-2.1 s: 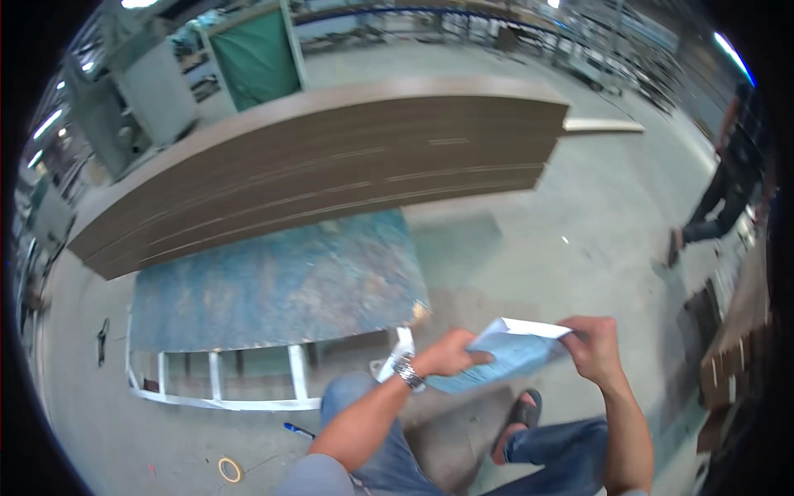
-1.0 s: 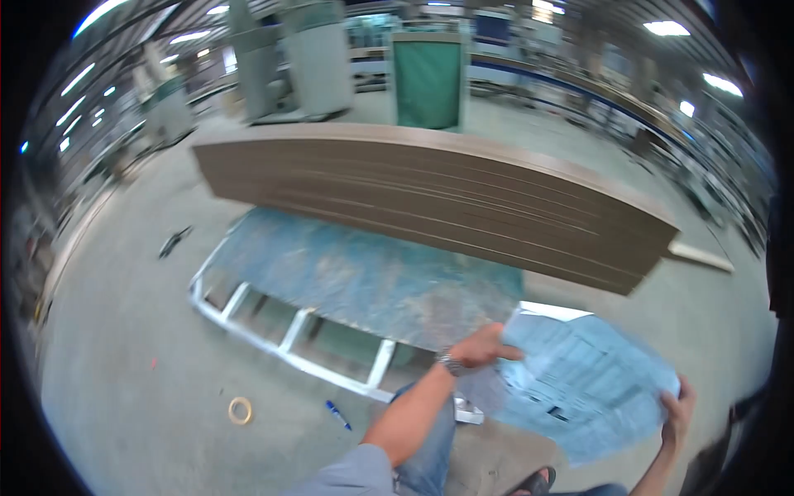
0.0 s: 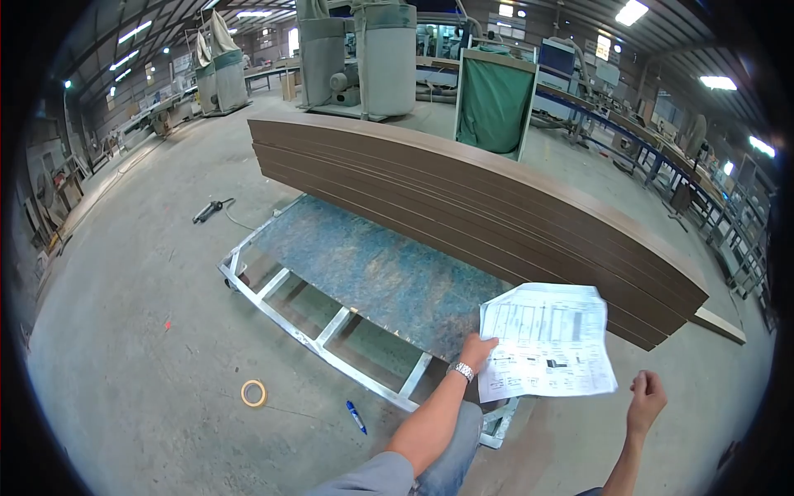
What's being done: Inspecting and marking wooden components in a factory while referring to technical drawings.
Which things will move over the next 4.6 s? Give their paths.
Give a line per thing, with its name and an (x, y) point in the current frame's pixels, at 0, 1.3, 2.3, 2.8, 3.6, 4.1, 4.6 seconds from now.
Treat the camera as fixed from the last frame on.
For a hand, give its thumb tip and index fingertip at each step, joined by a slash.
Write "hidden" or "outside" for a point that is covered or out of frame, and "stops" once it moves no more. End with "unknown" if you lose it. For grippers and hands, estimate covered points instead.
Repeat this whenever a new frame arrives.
stapled technical drawing sheets: (546, 343) (470, 372) (436, 365) (433, 361) (481, 339) (482, 343) (504, 357)
left hand: (499, 339)/(495, 341) (428, 327)/(424, 314) (419, 319)/(412, 309) (418, 318)/(411, 307) (418, 318)/(414, 315) (408, 304)/(400, 300) (441, 322)/(432, 318)
right hand: (646, 378)/(642, 379) (536, 336)/(536, 332) (564, 333)/(561, 332) (571, 335)/(571, 333) (555, 343)/(558, 341) (572, 352)/(575, 349) (674, 469)/(669, 458)

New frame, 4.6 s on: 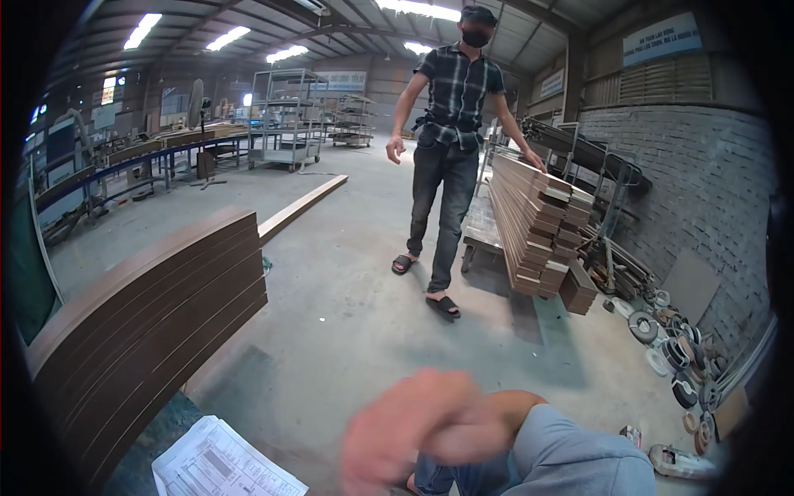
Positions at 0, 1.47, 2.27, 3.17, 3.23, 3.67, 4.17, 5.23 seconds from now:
stapled technical drawing sheets: (223, 469) (211, 451) (218, 480) (221, 479) (220, 481) (220, 482) stops
right hand: (405, 461)/(376, 473) outside (339, 433)/(326, 419) stops

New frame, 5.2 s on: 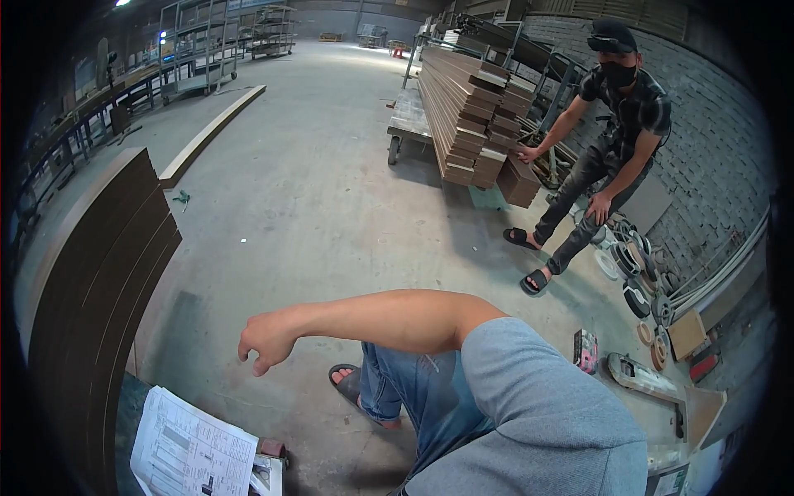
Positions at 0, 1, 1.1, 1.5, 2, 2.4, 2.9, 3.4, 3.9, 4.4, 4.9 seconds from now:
stapled technical drawing sheets: (193, 451) (194, 451) (194, 451) (185, 467) (192, 437) (205, 400) (243, 400) (330, 377) (325, 381) stops
left hand: outside outside outside outside outside (172, 458)/(168, 461) (209, 420)/(197, 410) (295, 421)/(290, 418) (308, 430)/(307, 434) (320, 442)/(316, 448) (318, 440)/(315, 445)

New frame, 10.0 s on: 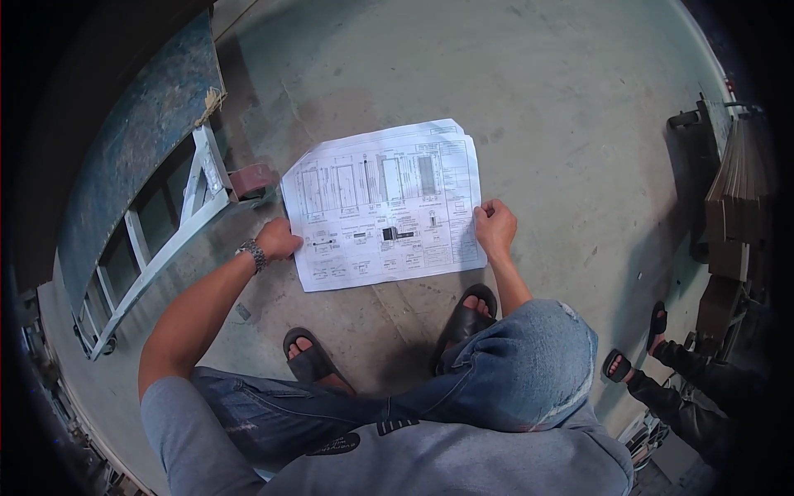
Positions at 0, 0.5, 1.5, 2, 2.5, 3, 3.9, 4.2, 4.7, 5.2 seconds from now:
stapled technical drawing sheets: (383, 207) (410, 203) (342, 210) (337, 210) (338, 208) (336, 209) (338, 209) (336, 206) stops
left hand: (296, 240)/(294, 244) (327, 231)/(320, 234) (179, 178)/(176, 174) (185, 176)/(183, 178) (186, 175)/(183, 179) (187, 177)/(184, 179) (188, 175)/(182, 179) (184, 174)/(182, 176) (192, 180)/(192, 168) (192, 178)/(191, 172)
right hand: (479, 209)/(484, 210) (419, 245)/(422, 235) (476, 206)/(503, 190) (477, 204)/(497, 200) (477, 204)/(496, 203) unknown

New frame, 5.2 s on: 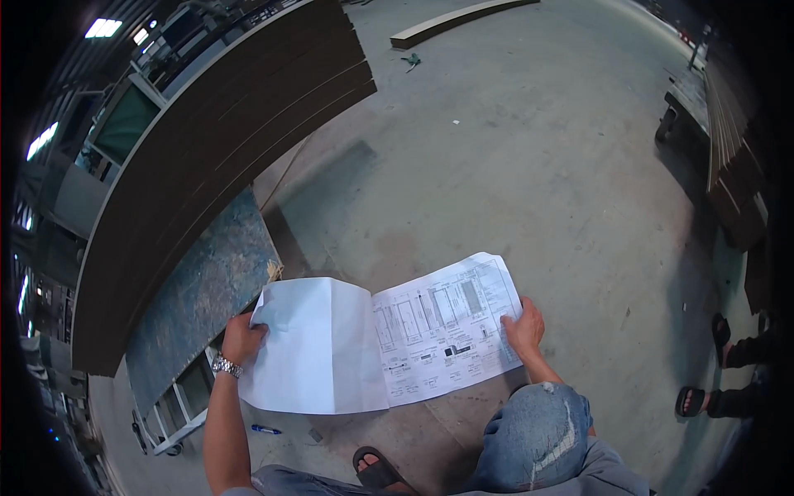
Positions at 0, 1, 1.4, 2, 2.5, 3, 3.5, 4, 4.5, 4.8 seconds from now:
stapled technical drawing sheets: (385, 342) (429, 274) (466, 234) (484, 201) (480, 171) stops
left hand: (264, 329)/(263, 324) (279, 247)/(277, 248) (302, 199)/(305, 198) (410, 126)/(405, 111) (376, 116)/(371, 100) (370, 117)/(363, 100) (372, 107)/(366, 90) (364, 93)/(358, 74) (354, 72)/(351, 49) (355, 55)/(351, 33)
right hand: (506, 319)/(523, 301) (554, 248)/(555, 244) (558, 247)/(559, 244) (570, 258)/(589, 243) (571, 251)/(588, 237) unknown

